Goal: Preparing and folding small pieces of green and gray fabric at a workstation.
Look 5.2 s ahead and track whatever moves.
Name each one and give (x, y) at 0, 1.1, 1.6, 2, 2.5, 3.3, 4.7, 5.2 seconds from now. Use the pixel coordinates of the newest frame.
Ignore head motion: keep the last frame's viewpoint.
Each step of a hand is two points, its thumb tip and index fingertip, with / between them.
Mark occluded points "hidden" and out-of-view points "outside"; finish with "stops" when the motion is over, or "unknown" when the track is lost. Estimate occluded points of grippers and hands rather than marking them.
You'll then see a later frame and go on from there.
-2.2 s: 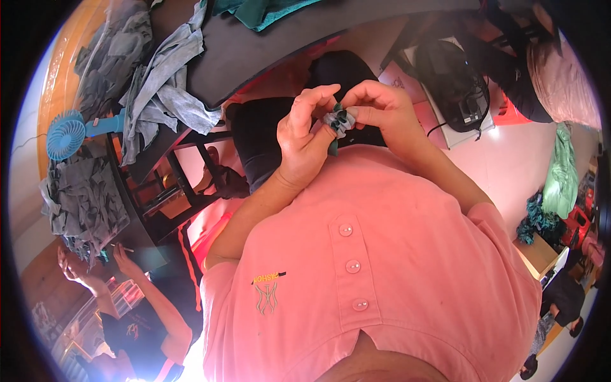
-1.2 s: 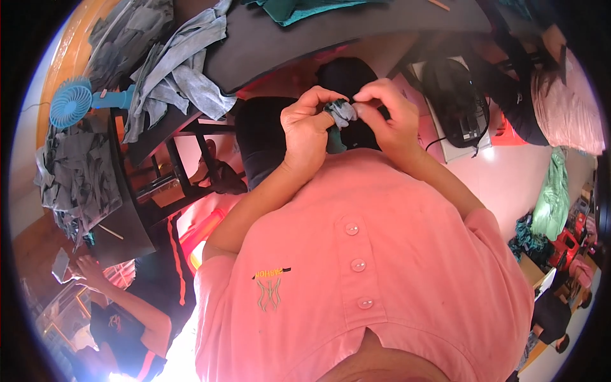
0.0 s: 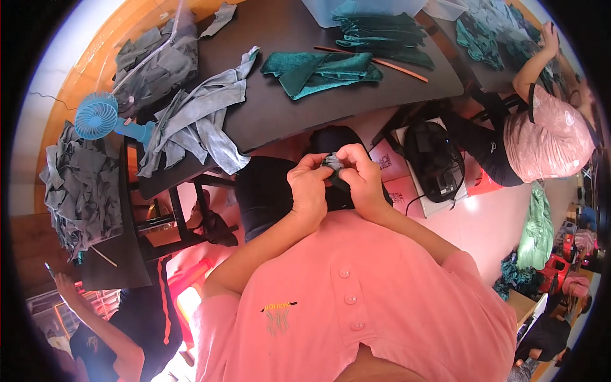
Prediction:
green velvet fabric piece with gray backing: (332, 164) (343, 183) (342, 183) (354, 186) (350, 183) (313, 179) (309, 171) (319, 187)
left hand: (329, 167)/(330, 158) (338, 180)/(344, 181) (333, 180)/(345, 187) (341, 192)/(354, 193) (340, 192)/(351, 217) (303, 174)/(324, 192) (329, 178)/(336, 186) (319, 182)/(328, 191)
right hand: (344, 171)/(342, 157) (355, 186)/(356, 183) (354, 187)/(346, 181) (348, 194)/(339, 185) (322, 182)/(324, 183) (335, 172)/(325, 166) (323, 189)/(328, 194) (338, 181)/(334, 180)

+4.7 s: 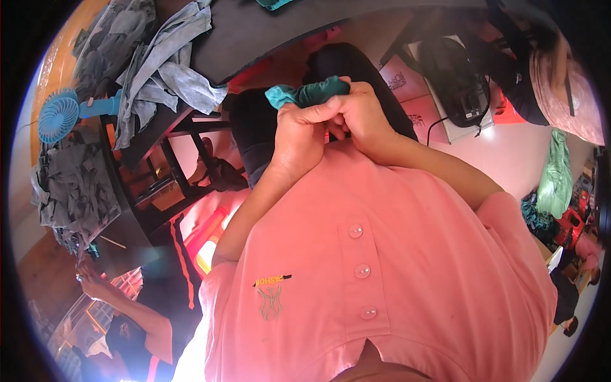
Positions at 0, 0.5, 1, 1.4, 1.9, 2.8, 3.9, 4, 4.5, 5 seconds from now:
green velvet fabric piece with gray backing: (307, 94) (322, 111) (330, 114) (328, 114) (326, 109) (322, 104) (363, 67) (363, 73) (401, 51) (414, 77)
left hand: (334, 99)/(344, 109) (321, 105)/(335, 115) (331, 123)/(344, 123) (335, 123)/(344, 117) (348, 131)/(350, 142) (325, 98)/(332, 148) (360, 143)/(356, 109) (357, 129)/(346, 98) (333, 116)/(320, 73) (352, 122)/(376, 82)
right hand: (329, 114)/(335, 119) (347, 103)/(340, 101) (366, 100)/(359, 95) (361, 108)/(347, 101) (368, 103)/(360, 91) (361, 117)/(359, 112) (357, 37)/(352, 49) (376, 33)/(367, 44) (447, 11)/(432, 15) (458, 47)/(442, 36)

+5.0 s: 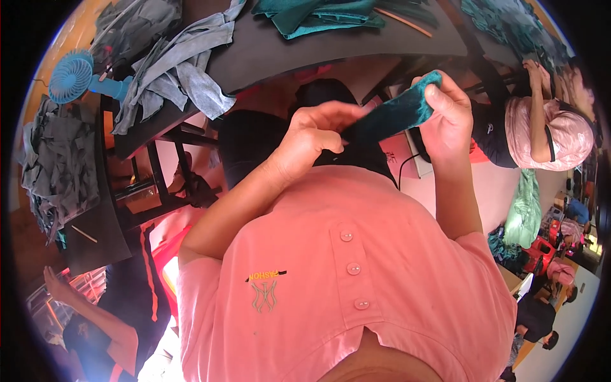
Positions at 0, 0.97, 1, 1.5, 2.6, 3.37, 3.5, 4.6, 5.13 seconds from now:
green velvet fabric piece with gray backing: (394, 113) outside outside hidden hidden hidden hidden hidden hidden
gray fabric strip with green inside: hidden (143, 71) (143, 71) (173, 61) (118, 37) (299, 72) (309, 74) (308, 119) (306, 118)
small stack of green fabric pieces: (317, 15) (317, 15) (317, 15) outside outside outside outside hidden hidden
left hand: (338, 146)/(362, 114) (216, 31)/(223, 13) (200, 42)/(206, 25) (143, 74)/(141, 73) outside (314, 77)/(313, 81) (317, 77)/(317, 83) (310, 121)/(308, 118) (299, 118)/(302, 116)
right hand: (433, 88)/(422, 79) outside (357, 4)/outside (297, 6)/outside (231, 27)/outside (329, 89)/(329, 80) (329, 94)/(329, 84) (322, 121)/(323, 123) (314, 125)/(315, 124)

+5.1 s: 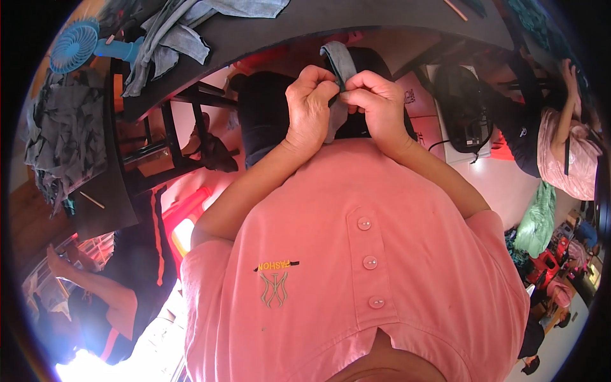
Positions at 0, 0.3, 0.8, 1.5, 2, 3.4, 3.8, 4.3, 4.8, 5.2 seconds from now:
gray fabric strip with green inside: (341, 86) (343, 86) (344, 80) (352, 81) (339, 84) (336, 90) (335, 99) (343, 98) (345, 102) (343, 104)
left hand: (331, 85)/(334, 83) (343, 85)/(342, 81) (332, 85)/(338, 80) (345, 90)/(347, 87) (330, 84)/(340, 77) (333, 93)/(342, 83) (332, 102)/(347, 92) (339, 100)/(355, 84) (339, 101)/(349, 93) (337, 99)/(342, 93)
right hand: (346, 94)/(348, 94) (351, 89)/(351, 88) (348, 95)/(349, 95) (355, 98)/(356, 99) (351, 92)/(353, 83) (349, 103)/(352, 103) (345, 110)/(346, 108) (356, 96)/(356, 95) (363, 98)/(363, 98) (355, 98)/(356, 94)

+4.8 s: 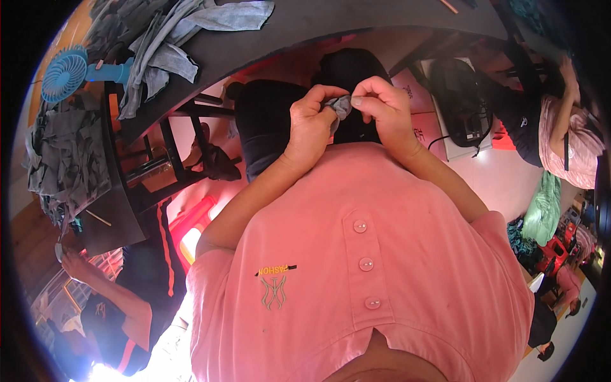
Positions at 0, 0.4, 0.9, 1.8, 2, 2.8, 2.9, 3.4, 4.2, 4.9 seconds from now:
gray fabric strip with green inside: (339, 107) (337, 109) (338, 107) (338, 98) (336, 89) (343, 109) (343, 109) (344, 112) stops
left hand: (334, 106)/(342, 98) (331, 105)/(336, 99) (332, 108)/(342, 99) (331, 98)/(348, 85) (328, 96)/(342, 81) (338, 114)/(356, 100) (337, 111)/(355, 98) (335, 113)/(351, 98) (338, 113)/(353, 98) (336, 115)/(353, 107)
right hand: (357, 102)/(357, 102) (348, 103)/(349, 99) (349, 100)/(352, 97) (350, 107)/(353, 102) (347, 108)/(350, 99) (348, 134)/(355, 128) (353, 131)/(357, 125) (366, 103)/(360, 95) (363, 107)/(367, 104) (356, 108)/(357, 100)

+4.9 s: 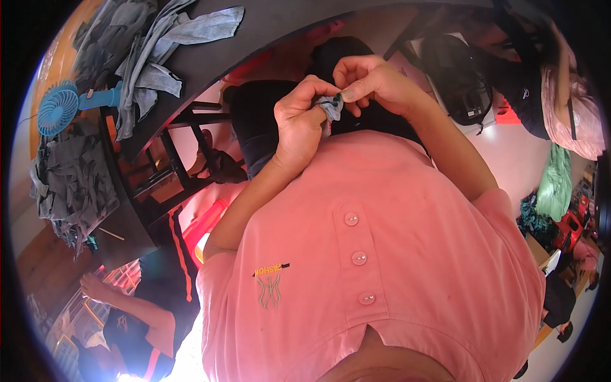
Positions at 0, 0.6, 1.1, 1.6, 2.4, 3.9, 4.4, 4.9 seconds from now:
gray fabric strip with green inside: (330, 108) (321, 101) (321, 99) (335, 103) (360, 102) (319, 101) (286, 89) (294, 91)
left hand: (324, 107)/(339, 97) (317, 100)/(329, 88) (312, 90)/(318, 78) (330, 98)/(332, 93) (351, 104)/(362, 107) (284, 103)/(326, 131) (274, 90)/(316, 115) (279, 90)/(332, 108)
right hand: (344, 97)/(345, 89) (338, 94)/(341, 82) (329, 88)/(323, 75) (338, 96)/(332, 89) (327, 75)/(334, 68) (339, 91)/(327, 94) (406, 267)/(379, 263) (328, 82)/(323, 78)

